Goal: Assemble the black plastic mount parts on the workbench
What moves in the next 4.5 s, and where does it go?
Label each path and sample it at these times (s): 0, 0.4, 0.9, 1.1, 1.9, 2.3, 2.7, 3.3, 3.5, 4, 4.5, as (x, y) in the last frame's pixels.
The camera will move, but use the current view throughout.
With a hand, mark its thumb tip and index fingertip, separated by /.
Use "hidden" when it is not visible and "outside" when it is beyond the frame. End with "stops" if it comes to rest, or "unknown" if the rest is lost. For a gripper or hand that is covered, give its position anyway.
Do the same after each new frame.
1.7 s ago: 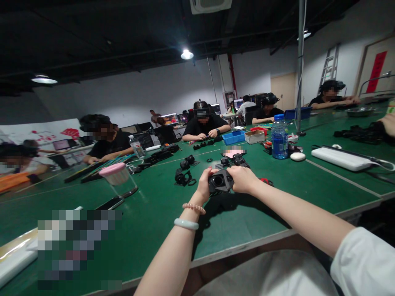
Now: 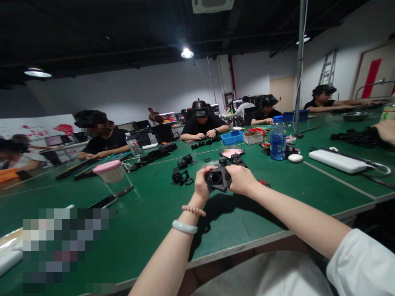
black plastic mount with round socket: (214, 178) (213, 176) (213, 176) (212, 176) (201, 176) (207, 179) (209, 180) (215, 182) (215, 182) stops
left hand: (206, 168)/(217, 169) (203, 172)/(216, 167) (203, 172)/(214, 166) (204, 173)/(214, 167) (192, 169)/(202, 165) (201, 168)/(212, 168) (204, 169)/(214, 171) (210, 169)/(217, 173) (210, 169)/(217, 173) (209, 169)/(217, 172) (207, 170)/(217, 170)

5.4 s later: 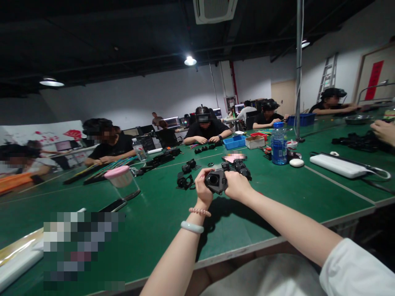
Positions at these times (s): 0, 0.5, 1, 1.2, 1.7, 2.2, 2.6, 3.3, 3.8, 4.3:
adjustable wrench with red and black handle: (238, 187) (238, 185) (239, 186) (239, 186) (245, 184) (247, 180) (246, 180) (244, 185) stops
black plastic mount with round socket: (214, 180) (213, 180) (214, 180) (214, 180) (200, 179) (212, 184) (212, 185) (217, 186) stops
left hand: (205, 176)/(215, 172) (204, 176)/(215, 172) (204, 177)/(215, 172) (205, 177)/(215, 172) (190, 173)/(200, 168) (207, 174)/(218, 175) (208, 174)/(218, 174) stops
right hand: (229, 187)/(226, 181) (228, 186)/(226, 180) (229, 186)/(226, 179) (229, 186)/(226, 180) (236, 183)/(233, 178) (237, 183)/(232, 177) (237, 183)/(232, 177) (235, 187)/(230, 181) stops

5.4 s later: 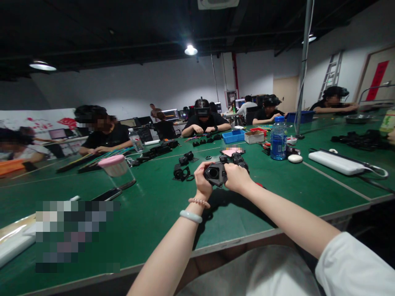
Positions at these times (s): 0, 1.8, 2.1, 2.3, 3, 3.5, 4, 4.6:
adjustable wrench with red and black handle: (238, 179) (249, 171) (261, 166) (269, 163) (268, 170) (268, 168) (265, 168) (263, 166)
black plastic mount with round socket: (213, 173) (199, 169) (211, 174) (211, 176) stops
left hand: (202, 169)/(214, 165) (188, 165)/(198, 161) (210, 169)/(215, 169) (212, 169)/(217, 171) stops
right hand: (229, 179)/(227, 172) (238, 170)/(237, 166) unknown

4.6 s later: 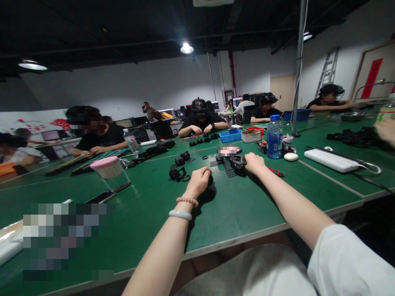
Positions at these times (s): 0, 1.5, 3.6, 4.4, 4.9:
adjustable wrench with red and black handle: (259, 166) (260, 167) (274, 172) stops
left hand: (209, 170)/(213, 174) (210, 171)/(214, 175) (221, 191)/(218, 177) (217, 188)/(217, 183) (218, 186)/(218, 184)
right hand: (249, 164)/(247, 161) (248, 166)/(247, 162) (258, 165)/(260, 161) (221, 187)/(219, 181) (221, 188)/(219, 181)

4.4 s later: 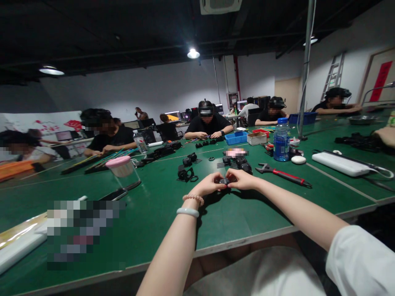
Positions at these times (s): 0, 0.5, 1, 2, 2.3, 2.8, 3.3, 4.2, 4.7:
black plastic mount with round socket: (224, 182) (224, 181) (224, 180) (225, 172) (226, 172) (226, 168) (228, 166) stops
left hand: (226, 187)/(226, 183) (227, 185)/(227, 183) (227, 184)/(227, 181) (223, 190)/(225, 181) (224, 189)/(224, 177) (223, 183)/(223, 174) unknown
right hand: (230, 187)/(228, 180) (230, 187)/(228, 180) (230, 185)/(227, 179) (221, 190)/(219, 184) (222, 189)/(220, 185) (219, 182)/(223, 179) (218, 180)/(224, 176) stops

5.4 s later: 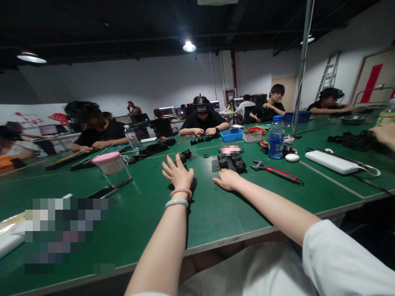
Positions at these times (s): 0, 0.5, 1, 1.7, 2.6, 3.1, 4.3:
black plastic mount with ring loop: (180, 171) (180, 171) (182, 169) (188, 172) (207, 178) (210, 179) (212, 180)
left hand: (192, 169)/(178, 156) (189, 171)/(175, 161) (187, 172)/(178, 164) (192, 178)/(189, 168) (202, 181)/(207, 169) (210, 186)/(212, 174) (215, 186)/(211, 180)
right hand: (213, 179)/(221, 175) (213, 179)/(220, 174) (214, 179)/(220, 175) (213, 180)/(220, 177) (217, 186)/(213, 177) (220, 183)/(218, 181) (219, 186)/(214, 176)

